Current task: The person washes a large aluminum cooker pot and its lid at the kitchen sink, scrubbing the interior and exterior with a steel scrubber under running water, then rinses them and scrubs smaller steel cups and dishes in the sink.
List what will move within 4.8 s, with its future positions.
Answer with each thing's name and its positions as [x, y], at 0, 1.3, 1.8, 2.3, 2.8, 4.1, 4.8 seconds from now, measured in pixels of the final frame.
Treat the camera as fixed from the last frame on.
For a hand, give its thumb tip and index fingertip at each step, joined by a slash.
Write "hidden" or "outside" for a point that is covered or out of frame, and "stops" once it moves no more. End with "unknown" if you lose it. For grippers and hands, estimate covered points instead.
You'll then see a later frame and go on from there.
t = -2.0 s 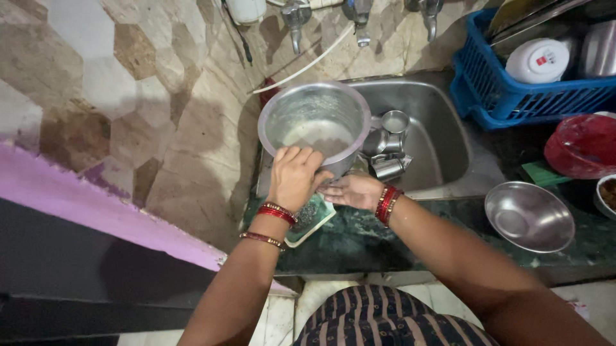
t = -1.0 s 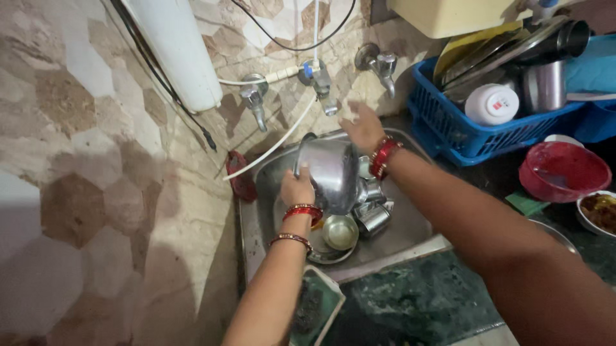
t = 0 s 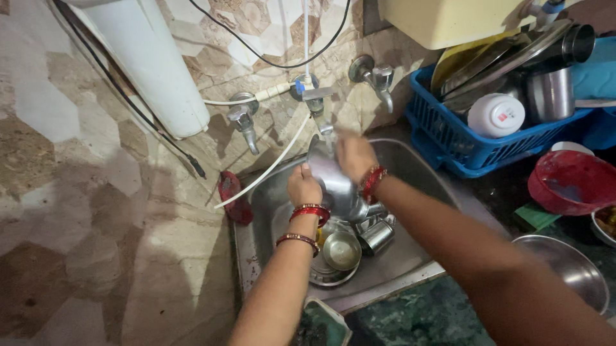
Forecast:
large aluminum pot: [334, 180] [333, 175] [329, 177] [328, 177] [337, 184] [350, 202] [333, 182]
left hand: [305, 163]/[308, 169] [283, 166]/[294, 170] [281, 183]/[290, 186] [308, 174]/[284, 166] [338, 170]/[336, 154] [323, 202]/[319, 176] [341, 180]/[331, 155]
right hand: [338, 138]/[332, 128] [363, 169]/[344, 176] [368, 182]/[358, 188] [357, 170]/[349, 169] [342, 163]/[345, 162] [328, 146]/[326, 152] [341, 163]/[340, 158]

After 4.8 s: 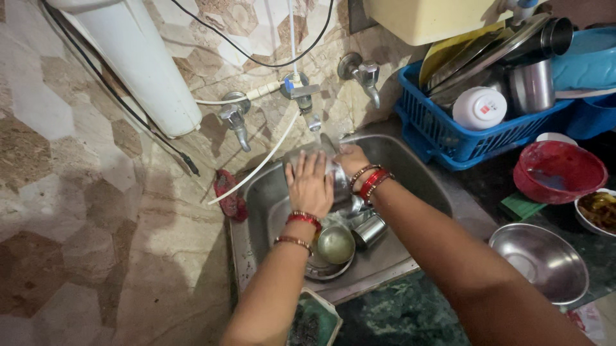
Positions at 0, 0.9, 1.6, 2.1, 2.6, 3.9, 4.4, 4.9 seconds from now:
large aluminum pot: [325, 175] [338, 173] [343, 170] [343, 196] [324, 190] [335, 177] [332, 173] [343, 174]
left hand: [332, 172]/[322, 149] [299, 141]/[299, 151] [316, 163]/[312, 148] [315, 191]/[310, 171] [299, 190]/[291, 165] [322, 145]/[310, 149] [287, 152]/[301, 159] [311, 159]/[313, 156]
right hand: [334, 157]/[333, 152] [364, 139]/[360, 146] [332, 189]/[326, 178] [303, 147]/[300, 156] [323, 140]/[322, 147] [350, 144]/[347, 148] [352, 136]/[348, 138] [327, 185]/[317, 170]

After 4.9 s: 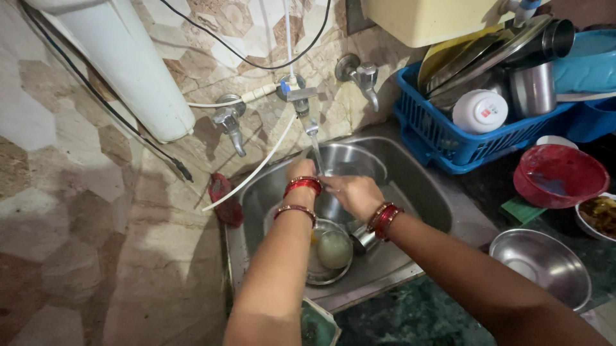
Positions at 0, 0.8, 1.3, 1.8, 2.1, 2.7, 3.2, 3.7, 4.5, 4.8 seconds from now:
large aluminum pot: [345, 180] [340, 206] [328, 196] [331, 197] [328, 189] [319, 194] [339, 201] [345, 220] [387, 226] [415, 215]
left hand: [312, 164]/[314, 160] [306, 196]/[303, 177] [299, 189]/[297, 168] [301, 193]/[299, 172] [303, 190]/[299, 165] [283, 208]/[278, 182] [295, 206]/[297, 178] [304, 178]/[310, 172] [378, 188]/[363, 176] [415, 191]/[401, 167]
right hand: [330, 192]/[319, 176] [307, 143]/[300, 150] [322, 141]/[324, 142] [317, 111]/[317, 114] [336, 230]/[329, 207] [352, 221]/[350, 223] [368, 237]/[363, 237] [360, 250]/[361, 239] [400, 208]/[390, 211] [424, 194]/[407, 201]

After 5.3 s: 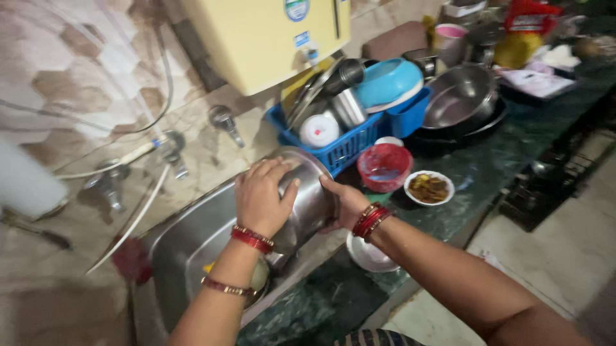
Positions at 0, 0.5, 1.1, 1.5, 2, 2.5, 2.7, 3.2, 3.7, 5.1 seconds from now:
large aluminum pot: [296, 197] [413, 134] [495, 59] [462, 74] [455, 89] [458, 85] [459, 84] [458, 85] [458, 85] hidden
left hand: [297, 184]/[289, 168] [398, 160]/[388, 127] [457, 155]/[440, 122] [452, 157]/[434, 125] unknown
right hand: [325, 178]/[316, 189] [427, 119]/[433, 120] [463, 95]/[474, 91] [440, 101]/[446, 101] [439, 113]/[443, 111] [437, 110]/[438, 103] [438, 102]/[437, 98] [395, 132]/[398, 122] [321, 199]/[328, 196] outside

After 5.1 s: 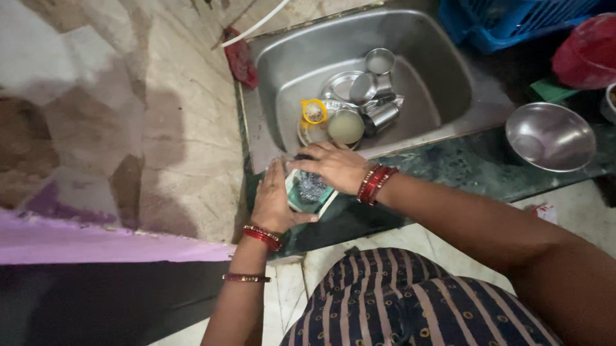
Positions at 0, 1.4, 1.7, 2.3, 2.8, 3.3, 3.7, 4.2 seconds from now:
steel wool scrubber: [310, 184] [248, 147] [253, 155] stops
green scouring pad: [304, 197] hidden [261, 158] [308, 187] [310, 184] [309, 185] [328, 159] [389, 124]
left hand: [315, 220]/[276, 158] [279, 215]/[247, 188] [288, 220]/[251, 179] [321, 218]/[286, 169] [320, 218]/[285, 169] [321, 220]/[285, 169] [325, 204]/[292, 148] [338, 142]/[335, 128]
right hand: [323, 174]/[292, 164] [260, 178]/[262, 160] [269, 151]/[267, 140] [317, 187]/[311, 179] [312, 180]/[307, 172] [309, 182]/[305, 173] [328, 139]/[322, 141] [396, 124]/[398, 115]

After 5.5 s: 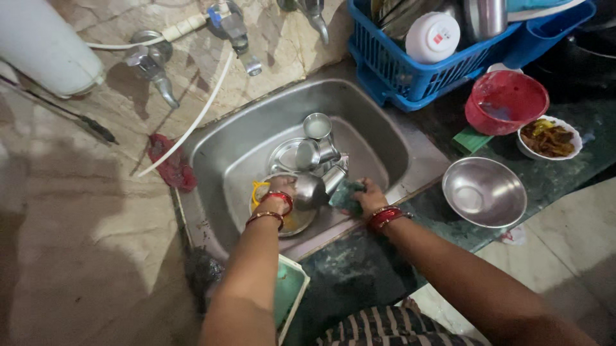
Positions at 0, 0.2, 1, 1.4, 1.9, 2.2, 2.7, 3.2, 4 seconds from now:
green scouring pad: [346, 196] [349, 185] [330, 160] [346, 175] [364, 192] [362, 181] [359, 159] [323, 193] [327, 215]
small steel bowl: [307, 191] [310, 181] [321, 174] [340, 168] [338, 174] [330, 169] [330, 205] [334, 202] [332, 219]
left hand: [295, 182]/[296, 184] [300, 177]/[300, 176] [319, 194]/[322, 176] [336, 206]/[337, 191] [329, 222]/[345, 210] [349, 236]/[332, 212] [295, 210]/[323, 188] [313, 204]/[325, 185] [300, 205]/[329, 199]
right hand: [353, 195]/[354, 182] [353, 180]/[353, 169] [338, 181]/[332, 155] [363, 155]/[331, 162] [369, 149]/[339, 157] [357, 152]/[348, 155] [364, 157]/[364, 143] [325, 204]/[315, 187] [367, 227]/[321, 242]

